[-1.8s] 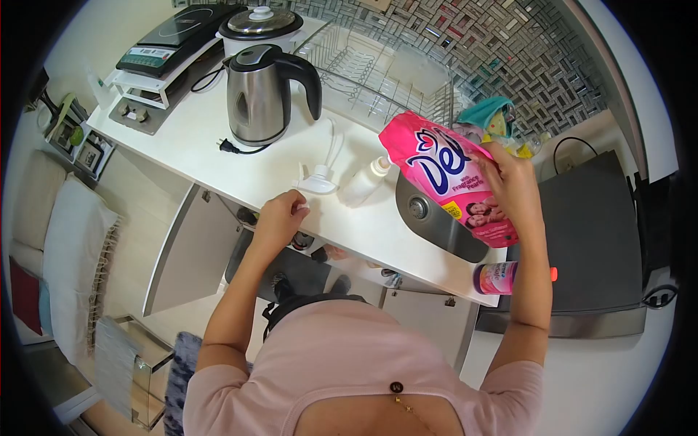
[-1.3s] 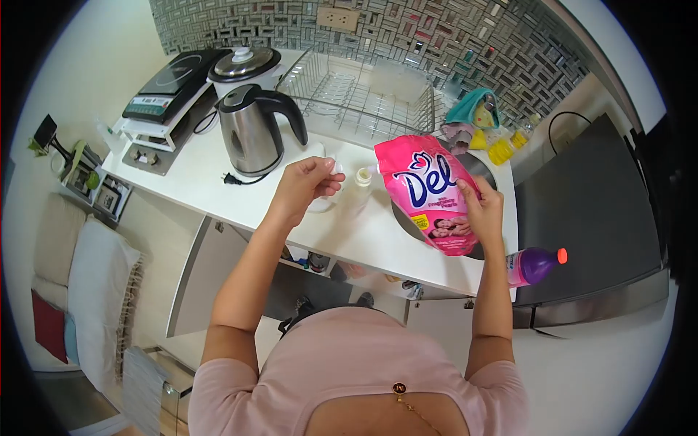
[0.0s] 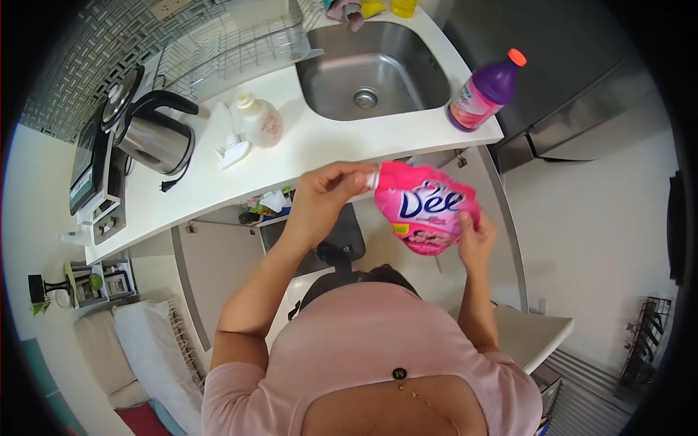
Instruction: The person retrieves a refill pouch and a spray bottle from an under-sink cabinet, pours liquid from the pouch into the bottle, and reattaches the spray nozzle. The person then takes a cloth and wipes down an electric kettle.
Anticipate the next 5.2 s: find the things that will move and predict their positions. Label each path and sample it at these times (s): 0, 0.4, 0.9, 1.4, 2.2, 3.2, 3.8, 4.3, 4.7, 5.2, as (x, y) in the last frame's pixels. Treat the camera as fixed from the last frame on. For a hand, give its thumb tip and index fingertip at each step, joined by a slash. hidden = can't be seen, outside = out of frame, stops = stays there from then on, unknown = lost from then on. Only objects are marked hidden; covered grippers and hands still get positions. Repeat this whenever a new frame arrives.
pink refill pouch: (425, 207) (421, 270) (423, 250) (386, 211) hidden hidden hidden hidden hidden hidden
white plastic spray bottle: (260, 121) (260, 121) (260, 121) (260, 121) (260, 121) (339, 36) (343, 19) (342, 11) stops
left hand: (365, 187)/(368, 173) (389, 243)/(387, 254) (401, 243)/(408, 239) (367, 214)/(365, 208) (297, 202)/(290, 186) (349, 40)/(330, 30) (351, 21)/(331, 14) stops
right hand: (459, 212)/(457, 211) (446, 279)/(445, 272) (434, 257)/(433, 256) (402, 217)/(402, 217) (368, 184)/(368, 182) (351, 9)/outside (350, 8)/outside (350, 14)/outside stops

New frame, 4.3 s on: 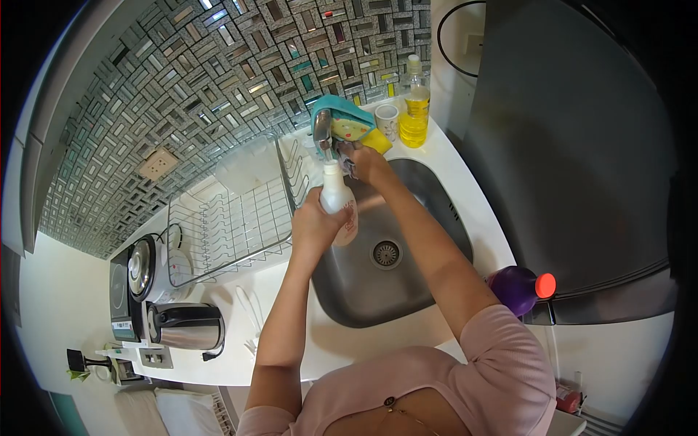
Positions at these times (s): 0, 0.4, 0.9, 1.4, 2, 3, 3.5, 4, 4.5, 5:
white plastic spray bottle: (338, 203) (337, 208) (337, 206) (337, 206) (338, 207) (330, 235) (213, 328) (199, 376) (226, 361) (252, 341)
white trigger spray nozzle with tube: (252, 346) (252, 346) (252, 346) (252, 346) (252, 346) (252, 346) (252, 346) (272, 349) (209, 333) (156, 341)
right hand: (353, 168)/(341, 145) (352, 166)/(340, 145) (355, 168)/(341, 145) (355, 166)/(341, 145) (355, 168)/(340, 143) (379, 182)/(373, 157) (288, 318)/(278, 315) (276, 343)/(263, 341) (222, 358)/(226, 325) (176, 366)/(188, 336)

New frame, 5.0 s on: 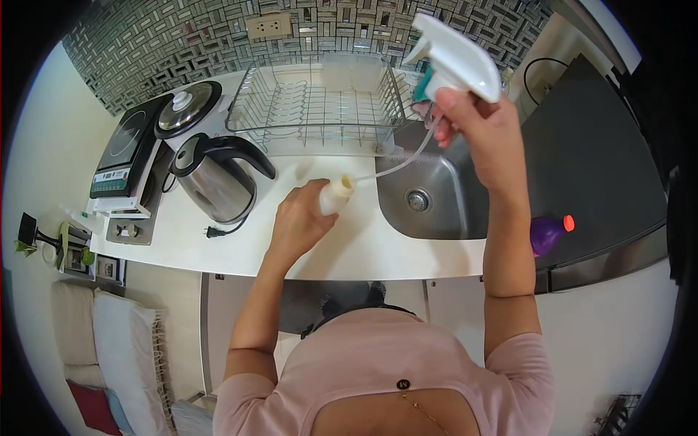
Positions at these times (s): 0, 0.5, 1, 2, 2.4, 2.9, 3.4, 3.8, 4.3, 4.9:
white plastic spray bottle: (335, 196) (354, 198) (365, 195) (371, 190) (363, 175) (378, 188) (379, 191) (379, 193) (370, 201) (297, 199)
white trigger spray nozzle with tube: (456, 63) (398, 95) (384, 151) (383, 146) (364, 128) (402, 148) (406, 155) (403, 156) (391, 169) (290, 165)
left hand: (335, 217)/(325, 184) (345, 220)/(340, 189) (366, 217)/(357, 185) (375, 210)/(364, 181) (374, 191)/(356, 163) (387, 208)/(373, 177) (388, 210)/(376, 182) (389, 212)/(376, 184) (376, 211)/(363, 185) (304, 218)/(277, 192)
right hand: (433, 96)/(432, 92) (383, 127)/(384, 115) (380, 174)/(373, 153) (387, 168)/(374, 145) (372, 188)/(380, 165) (381, 168)/(387, 143) (392, 172)/(391, 156) (389, 174)/(386, 160) (371, 183)/(375, 169) (416, 229)/(413, 219)

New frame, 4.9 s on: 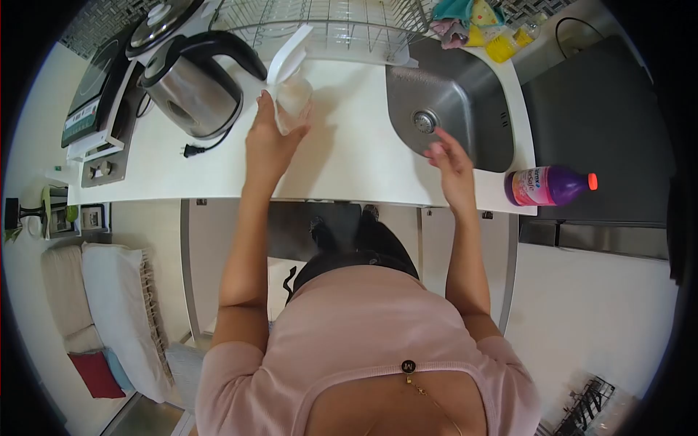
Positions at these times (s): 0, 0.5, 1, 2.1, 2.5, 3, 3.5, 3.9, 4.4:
white cabinet door: (204, 256) (204, 256) (242, 279) (279, 220) stops
white cabinet door: (469, 262) (469, 262) (470, 277) (434, 258) (419, 223) hidden hidden hidden hidden
left hand: (301, 123)/(268, 94) (179, 253)/(157, 247) (221, 302)/(214, 294) (291, 274)/(294, 262) (229, 211)/(234, 200) (251, 149)/(257, 138) (306, 142)/(296, 155) (361, 151)/(350, 160) (263, 231)/(260, 245)
right hand: (435, 147)/(431, 136) (481, 222)/(467, 228) (503, 328)/(513, 326) (396, 297)/(398, 299) (372, 253)/(379, 235) (424, 196)/(421, 185) (488, 137)/(469, 148) (452, 28)/(459, 19) (462, 14)/(469, 8)

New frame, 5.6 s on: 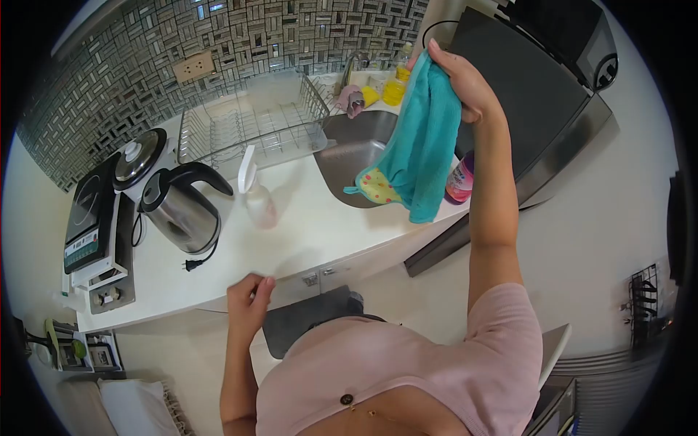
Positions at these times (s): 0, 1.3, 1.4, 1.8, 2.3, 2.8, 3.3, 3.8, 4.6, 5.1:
white plastic spray bottle: (260, 207) (260, 207) (260, 207) (260, 207) (260, 207) (260, 207) (260, 207) (260, 207) (275, 175) (268, 174)
white trigger spray nozzle with tube: (248, 170) (248, 170) (248, 170) (248, 170) (248, 170) (248, 170) (248, 170) (248, 170) (267, 142) (270, 139)
teal cloth with yellow patch: (420, 142) (302, 258) (305, 255) (300, 279) (236, 297) (187, 375) (192, 378) (269, 283) (318, 220) (190, 178)
left hand: (272, 278)/(271, 288) (251, 243)/(262, 246) (262, 246)/(271, 251) (268, 274)/(267, 285) (198, 293)/(208, 293) (161, 366)/(164, 364) (184, 383)/(186, 367) (231, 288)/(231, 279) (282, 184)/(259, 170) (144, 196)/(143, 186)
right hand: (428, 42)/(407, 68) (343, 208)/(328, 210) (339, 204)/(326, 205) (323, 210)/(319, 215) (332, 350)/(298, 333) (207, 358)/(202, 352) (186, 377)/(180, 365) (271, 270)/(269, 263) (306, 209)/(299, 196) (181, 174)/(184, 158)

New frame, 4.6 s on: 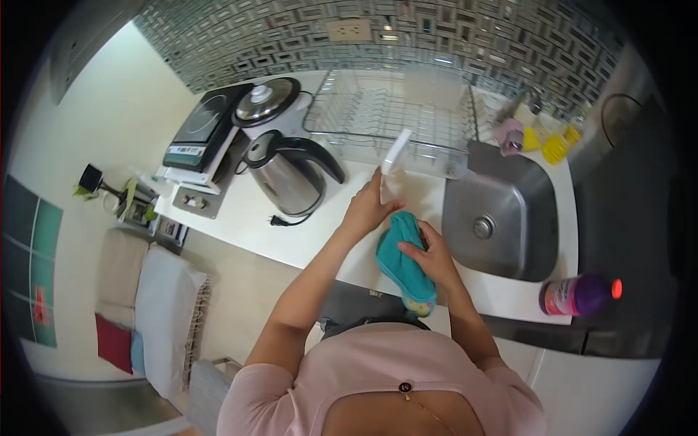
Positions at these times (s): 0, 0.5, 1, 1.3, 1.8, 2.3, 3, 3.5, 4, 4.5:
teal cloth with yellow patch: (405, 259) (299, 153) (270, 153) (297, 147) (322, 153) (310, 207) (299, 181) (319, 211) (290, 216) (268, 184)
steel electric kettle: (287, 172) (288, 172) (287, 191) (296, 169) (294, 168) (291, 169) (293, 151) (281, 180) (279, 175) (267, 167)
left hand: (393, 201)/(377, 174) (248, 151)/(254, 138) (269, 179)/(255, 148) (274, 177)/(254, 145) (271, 180)/(250, 147) (277, 134)/(279, 126) (277, 132)/(279, 126) (261, 140)/(254, 144) (258, 128)/(262, 137) (226, 154)/(239, 166)
right hand: (399, 244)/(402, 225) (293, 146)/(301, 131) (250, 161)/(252, 144) (280, 134)/(280, 122) (326, 153)/(331, 137) (301, 186)/(321, 176) (263, 187)/(276, 158) (319, 201)/(339, 185) (282, 214)/(303, 194) (259, 195)/(270, 168)

